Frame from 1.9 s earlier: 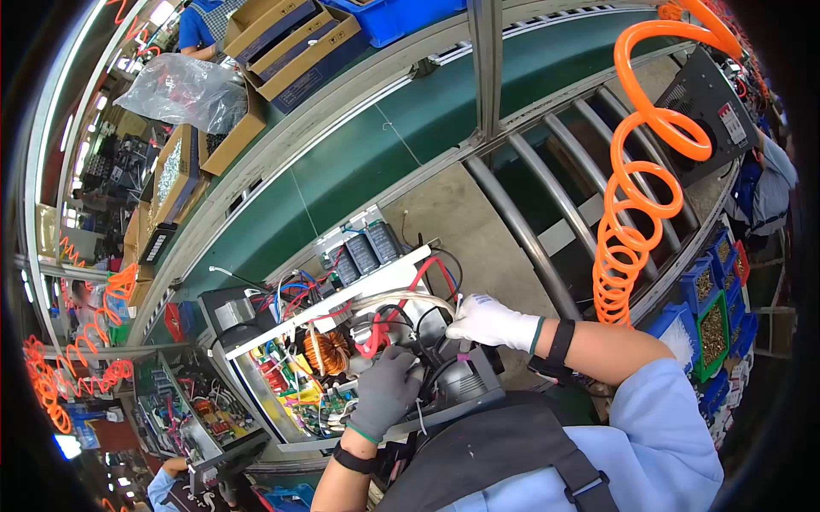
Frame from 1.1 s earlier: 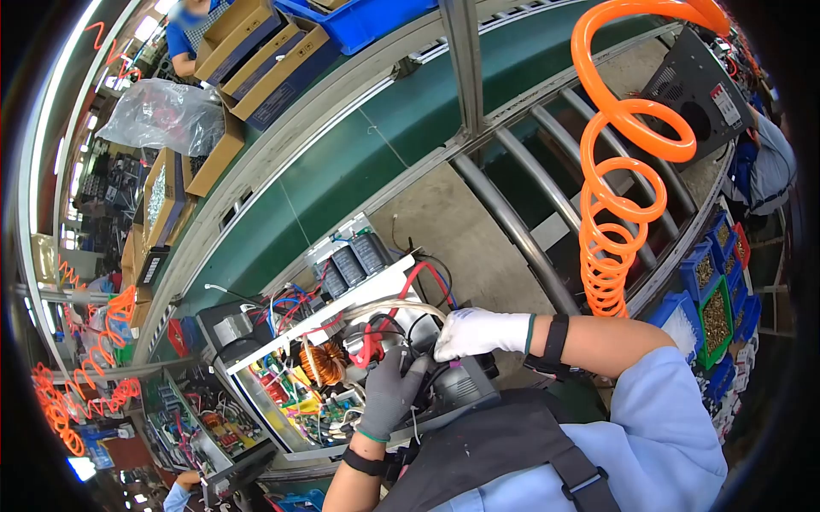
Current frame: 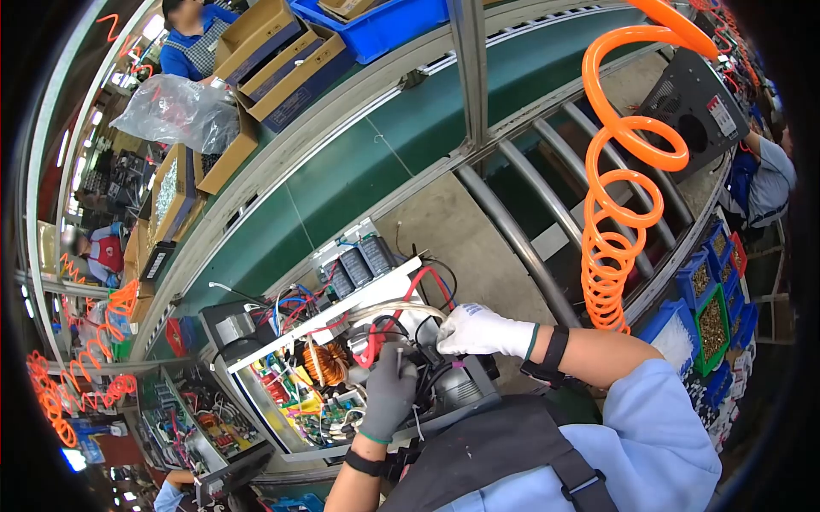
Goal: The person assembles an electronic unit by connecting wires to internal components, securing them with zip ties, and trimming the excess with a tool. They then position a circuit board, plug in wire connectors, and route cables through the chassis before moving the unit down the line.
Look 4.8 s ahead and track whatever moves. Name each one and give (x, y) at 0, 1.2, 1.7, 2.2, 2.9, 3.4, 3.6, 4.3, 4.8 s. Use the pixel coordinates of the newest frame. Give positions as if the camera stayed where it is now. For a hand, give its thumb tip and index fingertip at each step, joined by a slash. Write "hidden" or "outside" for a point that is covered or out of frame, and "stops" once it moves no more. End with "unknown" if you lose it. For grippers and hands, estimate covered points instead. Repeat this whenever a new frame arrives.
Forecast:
white zip tie: hidden (433, 357) (429, 358) (424, 359) (439, 324) (438, 328) (437, 327) (434, 352) (434, 352)
left hand: (411, 367)/(406, 349) (428, 365)/(419, 336) (427, 364)/(421, 350) (423, 381)/(422, 366) (430, 367)/(430, 341) (434, 369)/(422, 348) (435, 367)/(423, 347) (430, 366)/(420, 344) (428, 371)/(421, 344)
right hand: (444, 349)/(451, 350) (445, 349)/(444, 350) (430, 358)/(431, 352) (438, 345)/(427, 329) (459, 283)/(455, 297) (448, 302)/(445, 310) (444, 306)/(440, 316) (441, 336)/(435, 335) (437, 337)/(431, 335)

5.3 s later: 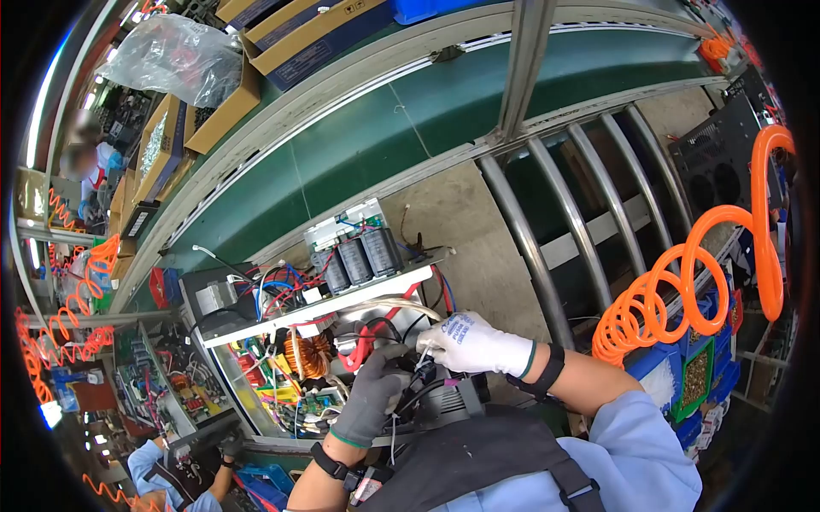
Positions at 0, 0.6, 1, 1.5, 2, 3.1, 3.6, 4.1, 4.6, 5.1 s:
white zip tie: (422, 364) (422, 360) (406, 369) (416, 360) (416, 364) (420, 368) (419, 370) hidden hidden hidden
left hand: (406, 383)/(405, 351) (417, 388)/(418, 377) (394, 374)/(393, 371) (408, 366)/(394, 334) (409, 366)/(395, 325) (407, 371)/(409, 368) (405, 384)/(412, 391) (238, 477)/(236, 462) (174, 326)/(166, 316) (188, 292)/(182, 279)
right hand: (434, 355)/(427, 349) (429, 351)/(422, 347) (420, 359)/(418, 350) (425, 351)/(420, 349) (424, 352)/(418, 352) (424, 379)/(425, 349) (425, 384)/(430, 353) (546, 380)/(546, 352) (447, 377)/(491, 350) (459, 380)/(490, 358)

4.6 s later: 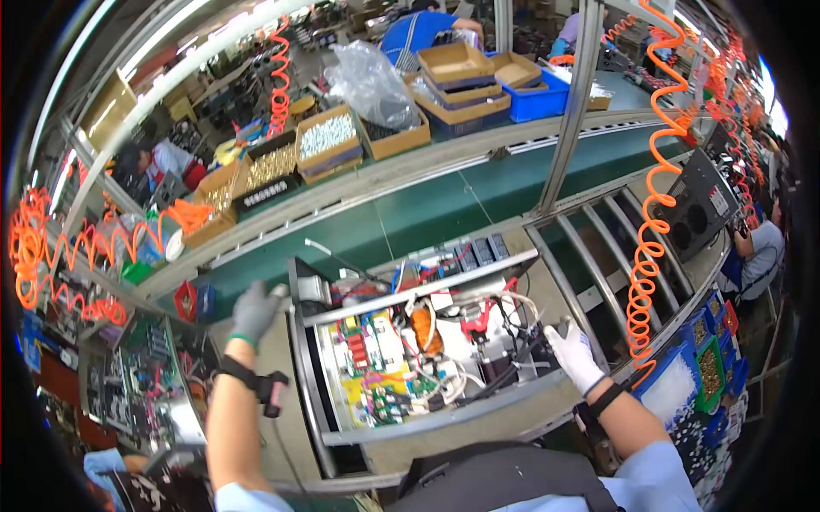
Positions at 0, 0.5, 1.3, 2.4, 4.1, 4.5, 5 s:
open metal electronic unit: (423, 339) (416, 342) (436, 403) (444, 425) (430, 358) stops
thin dark wire with white connectors: hidden hidden hidden hidden hidden (702, 451) (490, 488)
left hand: (281, 290)/(263, 284) (292, 274)/(283, 263) (295, 493)/(267, 474) outside unknown
right hand: (547, 331)/(567, 319) (553, 337)/(567, 323) (579, 424)/(574, 421) (583, 421)/(584, 416) unknown

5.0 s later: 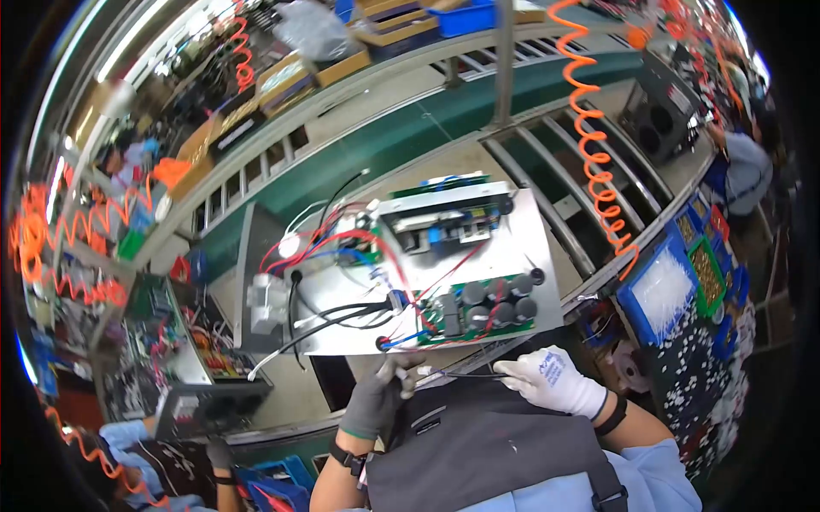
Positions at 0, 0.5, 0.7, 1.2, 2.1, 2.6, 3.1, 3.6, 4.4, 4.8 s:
thin dark wire with white connectors: (464, 374) (409, 360) (411, 366) (417, 372) (418, 372) (411, 364) (408, 372) (416, 371) (361, 377) hidden
black cable with white connector: (314, 330) (314, 330) (314, 330) (314, 330) (314, 330) (314, 330) (314, 330) (314, 330) (314, 330) (371, 310)
left hand: (389, 362)/(411, 366) (381, 359)/(401, 361) (383, 360)/(401, 363) (389, 368)/(402, 368) (396, 368)/(405, 366) (388, 362)/(399, 360) (388, 365)/(397, 364) (399, 367)/(406, 364) (348, 356)/(354, 350) (375, 335)/(376, 323)
right hand: (508, 384)/(502, 366) (413, 356)/(417, 365) (417, 368)/(412, 364) (422, 374)/(420, 372) (425, 373)/(419, 372) (415, 364)/(415, 367) (412, 372)/(414, 373) (418, 370)/(426, 374) (369, 265)/(380, 271) (389, 387)/(373, 356)

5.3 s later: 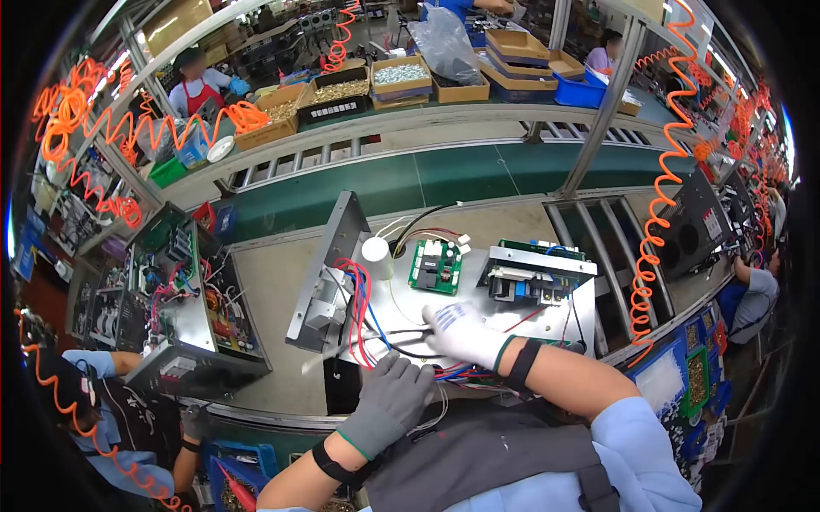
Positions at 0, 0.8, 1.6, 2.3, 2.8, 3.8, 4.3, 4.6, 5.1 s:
black cable with white connector: (384, 335) (523, 308) (450, 309) (460, 306) (489, 301) (484, 257) (481, 254) (483, 249) (493, 238)
left hand: (423, 390)/(427, 374) (434, 309)/(414, 270) (491, 299)/(493, 300) (499, 310)/(506, 305) (504, 309)/(503, 308) (504, 300)/(496, 301) (503, 299)/(500, 302) (502, 297)/(502, 298) (494, 289)/(490, 294)
right hand: (427, 340)/(435, 323) (501, 313)/(496, 313) (520, 316)/(516, 300) (508, 309)/(505, 299) (515, 305)/(513, 292) (547, 236)/(549, 241) unknown

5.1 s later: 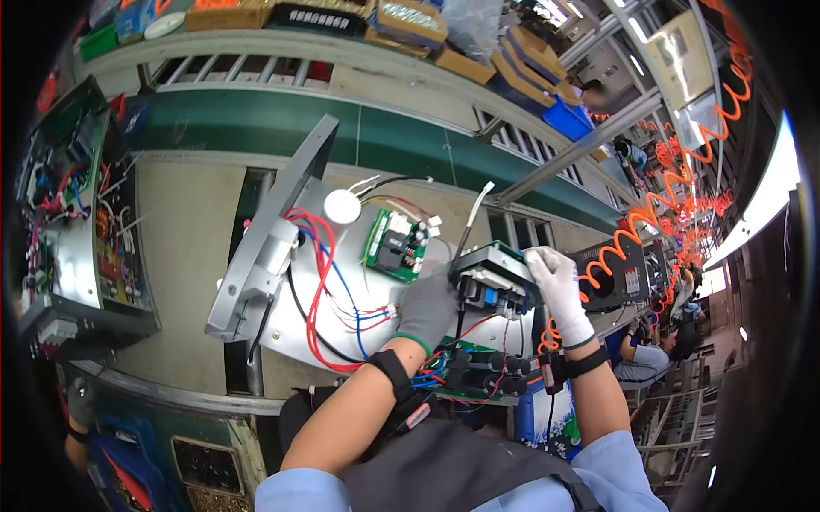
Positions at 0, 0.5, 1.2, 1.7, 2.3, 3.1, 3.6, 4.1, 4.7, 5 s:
black cable with white connector: (466, 233) (554, 287) (519, 330) (472, 338) (471, 333) (493, 336) (493, 336) (493, 336) hidden hidden
twisted red and black wire: hidden hidden hidden hidden hidden (550, 391) (528, 388) (541, 371) (482, 357) (483, 356)
left hand: (452, 289)/(443, 291) (546, 293)/(532, 281) (532, 312)/(531, 303) (524, 264)/(517, 257) (517, 262)/(510, 261) (519, 395)/(535, 376) (513, 389)/(509, 386) (532, 428)/(541, 416) (500, 323)/(489, 316) (502, 325)/(491, 320)
right hand: (528, 256)/(525, 260) (585, 302)/(575, 270) (526, 324)/(512, 321) (495, 306)/(479, 317) (495, 295)/(487, 309) (555, 383)/(547, 369) (528, 393)/(525, 376) (534, 415)/(525, 419) (503, 323)/(539, 284) (503, 320)/(527, 282)

